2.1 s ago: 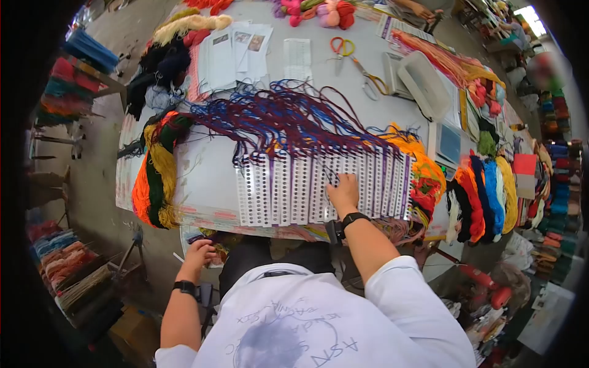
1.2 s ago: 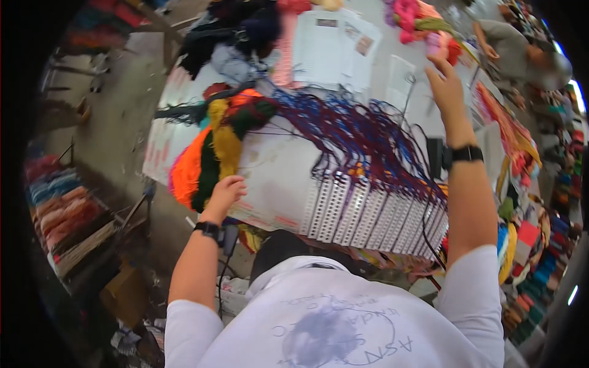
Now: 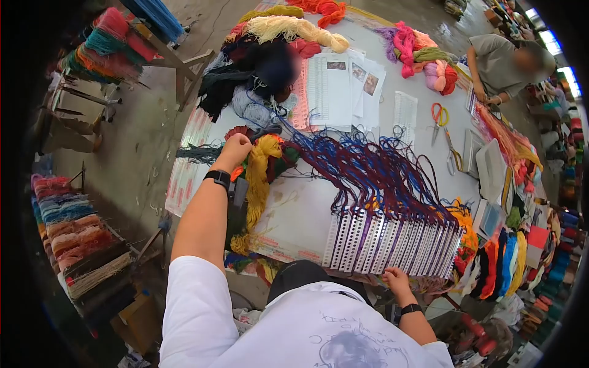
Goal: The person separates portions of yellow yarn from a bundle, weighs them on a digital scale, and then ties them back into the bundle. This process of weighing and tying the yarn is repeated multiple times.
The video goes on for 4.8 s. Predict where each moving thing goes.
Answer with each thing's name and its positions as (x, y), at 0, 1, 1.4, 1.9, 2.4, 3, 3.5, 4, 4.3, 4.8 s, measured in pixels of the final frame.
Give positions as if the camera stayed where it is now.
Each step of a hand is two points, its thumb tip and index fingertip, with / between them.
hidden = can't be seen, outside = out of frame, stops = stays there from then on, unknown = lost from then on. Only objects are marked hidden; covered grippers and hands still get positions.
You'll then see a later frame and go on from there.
mustard yellow yarn bundle: (260, 175) (320, 259) (384, 276) (390, 290) (395, 280) (381, 254) (348, 223) (345, 222) (344, 221) (351, 221)
narrow white printed paper slip: (405, 113) (405, 113) (405, 113) (405, 113) (405, 113) (405, 113) (405, 113) (403, 120) (405, 118) (460, 139)
left hand: (250, 144)/(248, 145) (358, 301)/(363, 270) (406, 340)/(427, 312) (410, 323)/(419, 311) (435, 304)/(441, 296) (423, 276)/(416, 269) (356, 230)/(355, 238) (358, 221)/(359, 229) (354, 219)/(356, 226) (366, 221)/(366, 229)
right hand: (386, 273)/(385, 270) (368, 334)/(385, 314) (421, 336)/(434, 323) (436, 342)/(443, 337) (456, 306)/(457, 299) (431, 258)/(423, 247) (411, 156)/(408, 145) (413, 142)/(418, 141) (408, 140)/(411, 142) (458, 156)/(459, 154)

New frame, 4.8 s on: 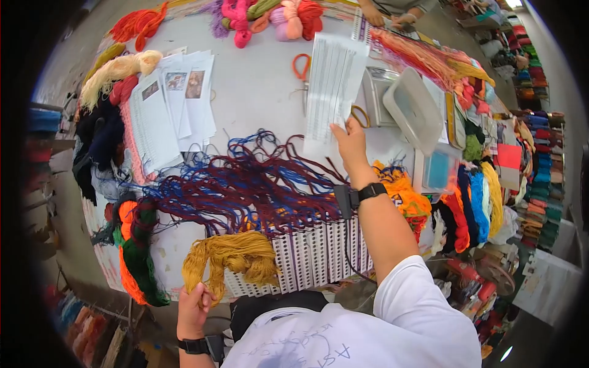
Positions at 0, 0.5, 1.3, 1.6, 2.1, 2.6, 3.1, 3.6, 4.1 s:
mustard yellow yarn bundle: (228, 255) (246, 262) outside outside outside (227, 348) (253, 366) outside outside
narrow white printed paper slip: (333, 94) (355, 139) stops
left hand: (200, 284)/(205, 291) (212, 295)/(219, 300) outside unknown
right hand: (334, 124)/(338, 118) (366, 169)/(378, 158) outside (293, 305)/(293, 293) (319, 233)/(315, 229) (299, 192)/(297, 191) (287, 313)/(286, 305) outside outside

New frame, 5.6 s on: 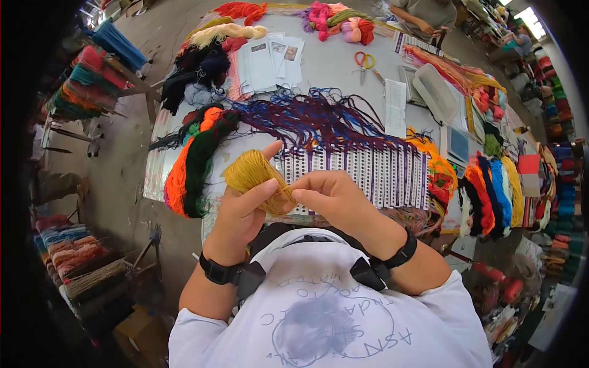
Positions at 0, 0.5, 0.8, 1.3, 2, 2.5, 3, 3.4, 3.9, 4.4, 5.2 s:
mustard yellow yarn bundle: (255, 177) (250, 172) (244, 171) (229, 162) (272, 166) (291, 175) (318, 172) (465, 179) (431, 191) (450, 175) (459, 167)
thin bunch of mustard yellow yarn strands: hidden hidden hidden hidden (455, 164) (490, 213) (505, 221) (526, 193) (533, 146) (459, 145) (461, 145)
left hand: (275, 181)/(275, 146) (262, 172)/(284, 147) (250, 173)/(277, 147) (251, 187)/(261, 144) (174, 151)/(189, 150) (158, 111)/(170, 89) (255, 96)/(247, 72) (473, 156)/(477, 155) (421, 175)/(423, 177) (446, 161)/(447, 164) (460, 156)/(460, 158)
right hand: (296, 195)/(289, 197) (289, 192)/(285, 187) (276, 197)/(279, 193) (269, 188)/(268, 187) (514, 160)/(508, 149) (533, 209)/(530, 206) (535, 216)/(531, 215) (562, 188)/(559, 183) (568, 135)/(564, 133) (465, 165)/(461, 165) (465, 168)/(463, 167)

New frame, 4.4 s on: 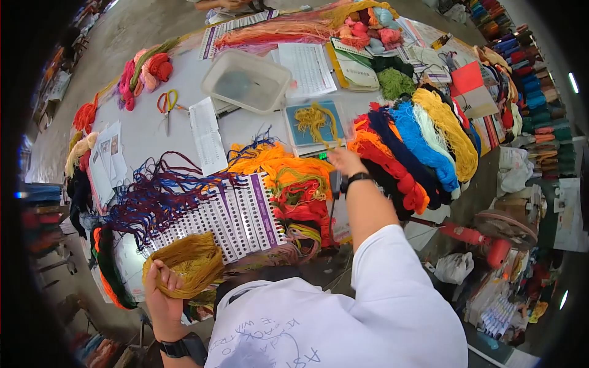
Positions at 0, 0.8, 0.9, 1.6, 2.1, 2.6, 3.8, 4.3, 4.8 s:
mustard yellow yarn bundle: (187, 263) (195, 245) (194, 246) (170, 286) (143, 311) (170, 317) (142, 269) (140, 301) (226, 276)
thin bunch of mustard yellow yarn strands: (316, 123) (316, 122) (315, 122) (251, 193) (193, 305) (218, 303) (397, 174) (334, 237) hidden
left hand: (152, 265)/(159, 265) (161, 252)/(168, 250) (160, 254)/(167, 253) (186, 280)/(196, 275) (165, 327)/(160, 290) (194, 327)/(190, 288) (84, 277)/(81, 265) (151, 291)/(164, 273) (215, 263)/(246, 229)
right hand: (336, 145)/(333, 147) (335, 151)/(336, 148) (334, 149)/(334, 147) (213, 256)/(214, 246) (181, 324)/(182, 320) (209, 319)/(212, 323) (474, 148)/(468, 146) (193, 265)/(194, 261) (258, 287)/(255, 271)

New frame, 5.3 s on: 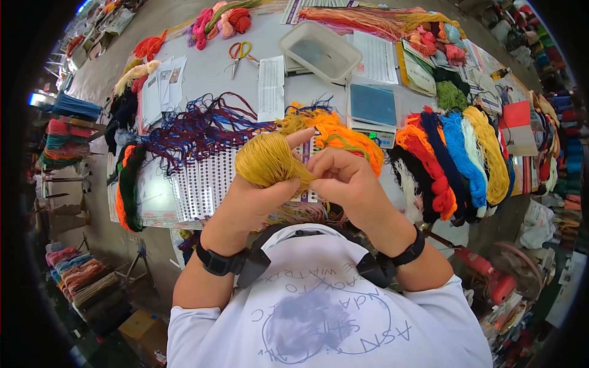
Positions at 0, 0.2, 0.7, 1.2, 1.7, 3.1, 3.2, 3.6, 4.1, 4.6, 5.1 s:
mustard yellow yarn bundle: (267, 160) (258, 158) (238, 158) (187, 170) (160, 181) (285, 125) (294, 124) (291, 139) (277, 146) (235, 148) (178, 183)
thin bunch of mustard yellow yarn strands: hidden hidden (384, 141) (435, 182) (470, 181) (374, 100) (374, 100) (374, 101) (374, 100) (353, 91) (245, 134)
left hand: (296, 190)/(306, 138) (276, 189)/(297, 131) (176, 152)/(179, 168) (83, 158)/(86, 151) (96, 178)/(98, 189) (277, 129)/(284, 136) (287, 128)/(294, 134) (280, 142)/(285, 147) (267, 153)/(271, 158) (247, 143)/(261, 144) (185, 170)/(192, 159)
right hand: (310, 185)/(314, 183) (322, 170)/(319, 162) (439, 122)/(435, 123) (507, 180)/(504, 178) (531, 176)/(527, 175) (405, 136)/(397, 139) (406, 133)/(398, 137) (402, 125)/(395, 133) (396, 126)/(393, 132) (314, 98)/(315, 101) (231, 137)/(224, 157)

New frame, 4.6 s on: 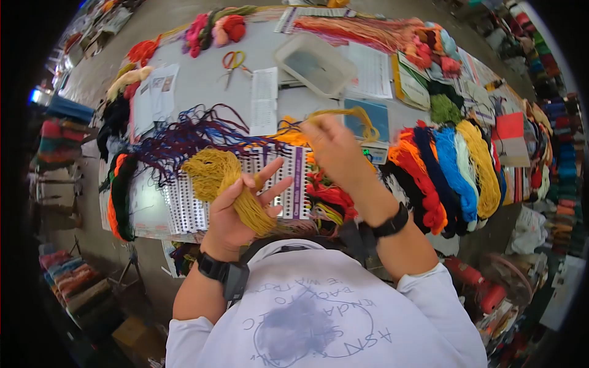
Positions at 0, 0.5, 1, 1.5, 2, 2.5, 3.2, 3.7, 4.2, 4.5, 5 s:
mustard yellow yarn bundle: (228, 182) (173, 216) (183, 217) (192, 209) (194, 207) (190, 202) (184, 200) (169, 188) (211, 182) (233, 179) (283, 180)
thin bunch of mustard yellow yarn strands: (348, 116) (237, 164) hidden hidden hidden hidden (427, 185) (461, 175) (430, 77) (372, 114) (374, 119)
left hand: (241, 177)/(255, 179) (179, 202)/(185, 194) (190, 206)/(221, 179) (223, 225)/(233, 188) (219, 219)/(231, 181) (217, 212)/(234, 174) (91, 191)/(93, 184) (119, 173)/(121, 166) (209, 180)/(213, 178) (203, 169)/(210, 166) (258, 165)/(270, 169)
right hand: (309, 128)/(310, 129) (225, 175)/(219, 194) (225, 231)/(228, 219) (242, 216)/(242, 214) (237, 219)/(242, 215) (245, 203)/(244, 205) (491, 170)/(486, 167) (525, 139)/(520, 137) (487, 47)/(479, 46) (394, 139)/(389, 143) (396, 158)/(395, 156)

